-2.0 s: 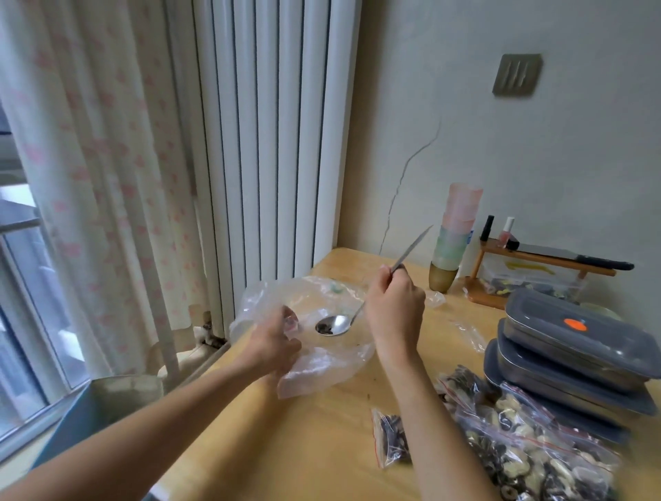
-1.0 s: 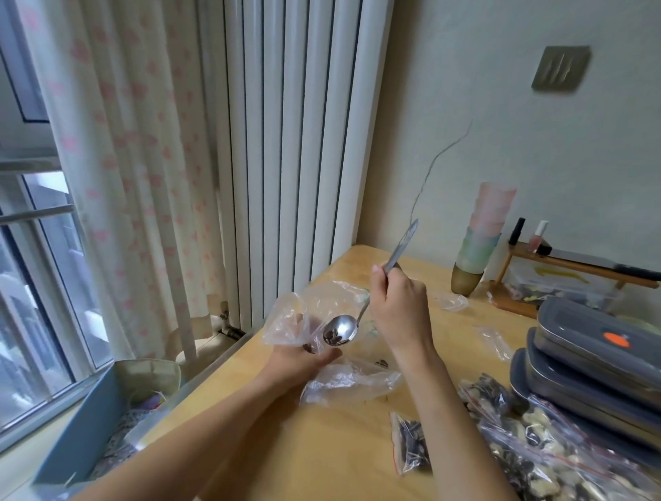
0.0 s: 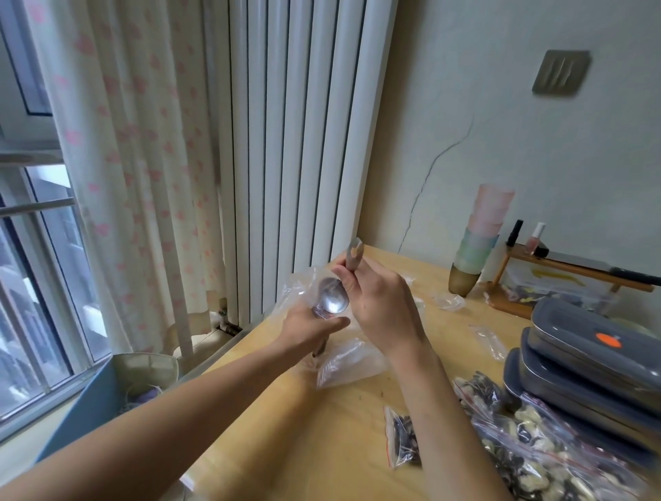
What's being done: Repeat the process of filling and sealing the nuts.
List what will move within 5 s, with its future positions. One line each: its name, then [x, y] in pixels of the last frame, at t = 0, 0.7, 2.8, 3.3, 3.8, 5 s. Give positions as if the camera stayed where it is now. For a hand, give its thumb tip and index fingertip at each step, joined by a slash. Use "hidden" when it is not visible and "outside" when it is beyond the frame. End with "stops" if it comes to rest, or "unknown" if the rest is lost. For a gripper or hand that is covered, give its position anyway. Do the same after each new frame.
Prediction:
long metal spoon: [339, 281] [411, 307] [410, 308] [385, 293] [363, 297] [423, 310]
large translucent plastic bag with green print: [336, 341] [346, 322] [315, 320] [331, 330] [337, 341] [356, 339]
left hand: [350, 320]/[332, 323] [342, 331]/[330, 317] [305, 337]/[297, 341] [344, 329]/[322, 320] [352, 338]/[335, 340] [362, 360]/[358, 363]
right hand: [341, 263]/[341, 263] [419, 274]/[416, 287] [441, 288]/[420, 302] [405, 259]/[395, 286] [366, 265]/[369, 280] [430, 273]/[429, 287]

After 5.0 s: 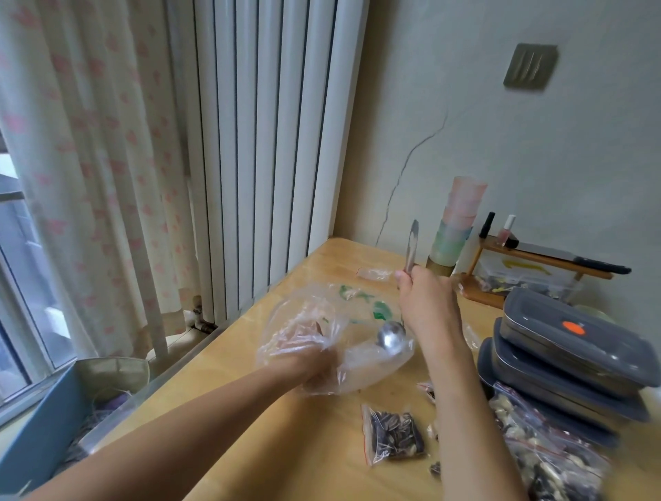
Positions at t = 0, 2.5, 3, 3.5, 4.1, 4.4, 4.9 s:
long metal spoon: [400, 305] [360, 311] [370, 301] [378, 291] [324, 280] [360, 283] [343, 326]
large translucent plastic bag with green print: [333, 336] hidden [281, 317] [269, 316] [264, 316] [250, 317] [250, 317]
small zip bag partly filled with seeds: hidden hidden [320, 332] [304, 327] [302, 342] [293, 339] [300, 332]
right hand: [405, 267]/[405, 281] [367, 281]/[364, 297] [378, 285]/[370, 301] [403, 269]/[388, 285] [331, 267]/[327, 270] [376, 261]/[364, 276] [341, 323]/[337, 334]

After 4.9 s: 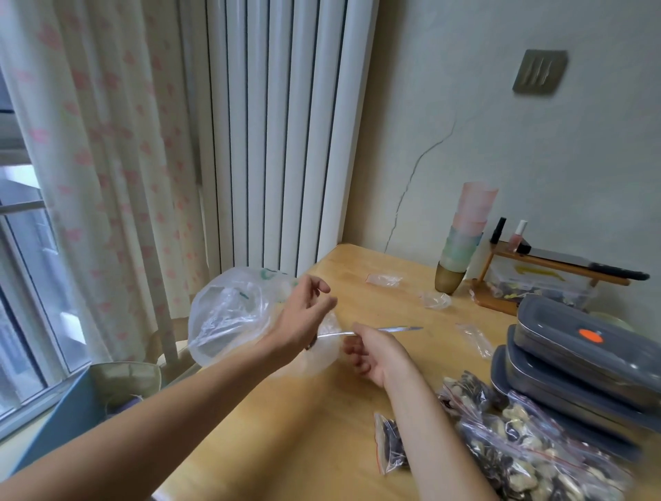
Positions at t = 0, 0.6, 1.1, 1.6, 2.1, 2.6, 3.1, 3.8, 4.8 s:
long metal spoon: [353, 333] [326, 341] stops
small zip bag partly filled with seeds: [311, 339] [347, 346] [388, 340] [390, 352] [385, 370] [384, 372] [387, 372] [391, 374] [385, 370]
left hand: [331, 299]/[327, 294] [347, 309]/[355, 314] [385, 340]/[385, 344] [384, 335]/[386, 349] [388, 344]/[391, 348] [387, 345]/[390, 353] [385, 344]/[388, 348] [387, 346]/[390, 355] [382, 342]/[385, 348]
right hand: [352, 329]/[347, 340] [347, 356]/[345, 332] [392, 335]/[393, 335] [392, 323]/[385, 326] [399, 349]/[398, 347] [398, 351]/[403, 355] [403, 350]/[404, 355] [398, 350]/[403, 356] [405, 352]/[406, 356]

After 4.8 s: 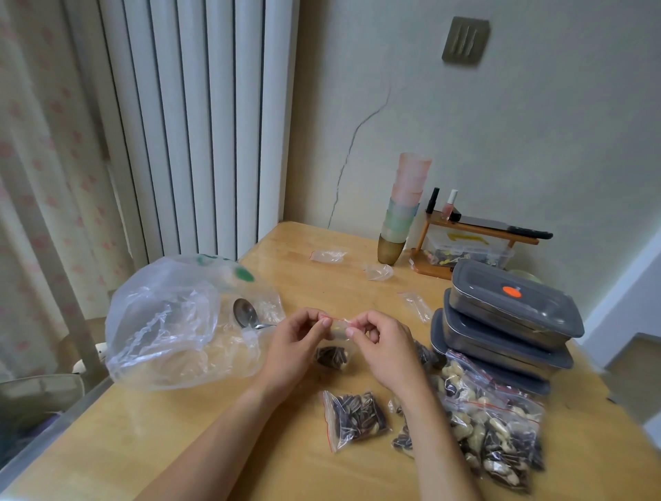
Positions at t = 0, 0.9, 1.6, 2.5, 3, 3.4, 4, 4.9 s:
left hand: [328, 320]/[331, 325] [341, 328]/[339, 333] [337, 323]/[337, 333] stops
right hand: [351, 327]/[352, 331] [346, 324]/[346, 331] [341, 323]/[341, 331] [345, 324]/[346, 329] [342, 324]/[341, 325] [339, 325]/[339, 326] [341, 325]/[343, 331] [340, 328]/[342, 334]

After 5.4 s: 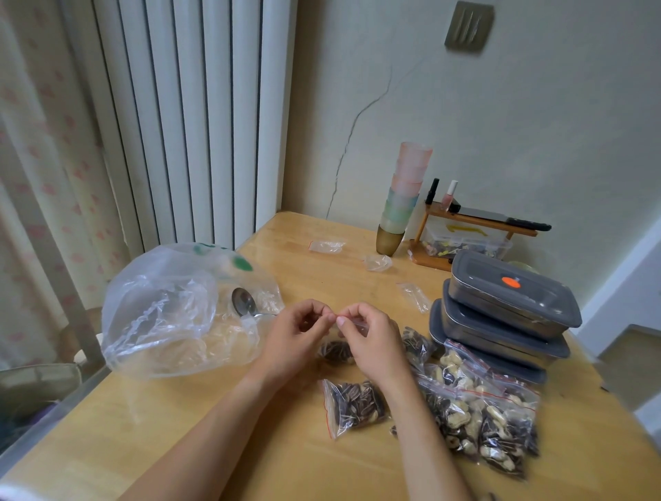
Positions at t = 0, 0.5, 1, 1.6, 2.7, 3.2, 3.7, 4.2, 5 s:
small zip bag partly filled with seeds: [335, 344] [333, 334] [325, 336] [322, 333] [314, 315] [319, 300] [319, 300] hidden hidden
small zip bag full of sunflower seeds: [354, 406] [354, 406] [354, 406] [354, 406] [354, 411] [326, 339] stops
left hand: [336, 313]/[334, 323] [326, 309]/[328, 311] [330, 311]/[336, 317] [316, 300]/[319, 302] [316, 305]/[316, 295] [323, 307]/[327, 315] [323, 303]/[328, 320] [324, 305]/[326, 311] [330, 311]/[330, 315]
right hand: [340, 319]/[340, 324] [341, 312]/[348, 322] [342, 315]/[341, 320] [331, 321]/[331, 325] [322, 391]/[323, 386] [339, 312]/[338, 318] stops

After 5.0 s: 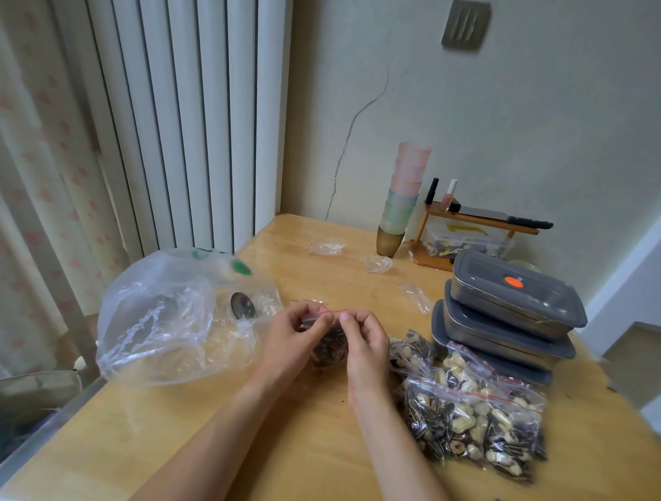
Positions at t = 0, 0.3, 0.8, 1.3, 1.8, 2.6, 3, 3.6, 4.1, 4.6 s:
left hand: [330, 315]/[330, 319] [330, 315]/[330, 321] [325, 309]/[326, 320] [327, 310]/[328, 322] [329, 313]/[332, 323] [329, 314]/[327, 324] [327, 313]/[328, 320] [328, 310]/[327, 318] [325, 313]/[326, 320] [311, 303]/[314, 315]

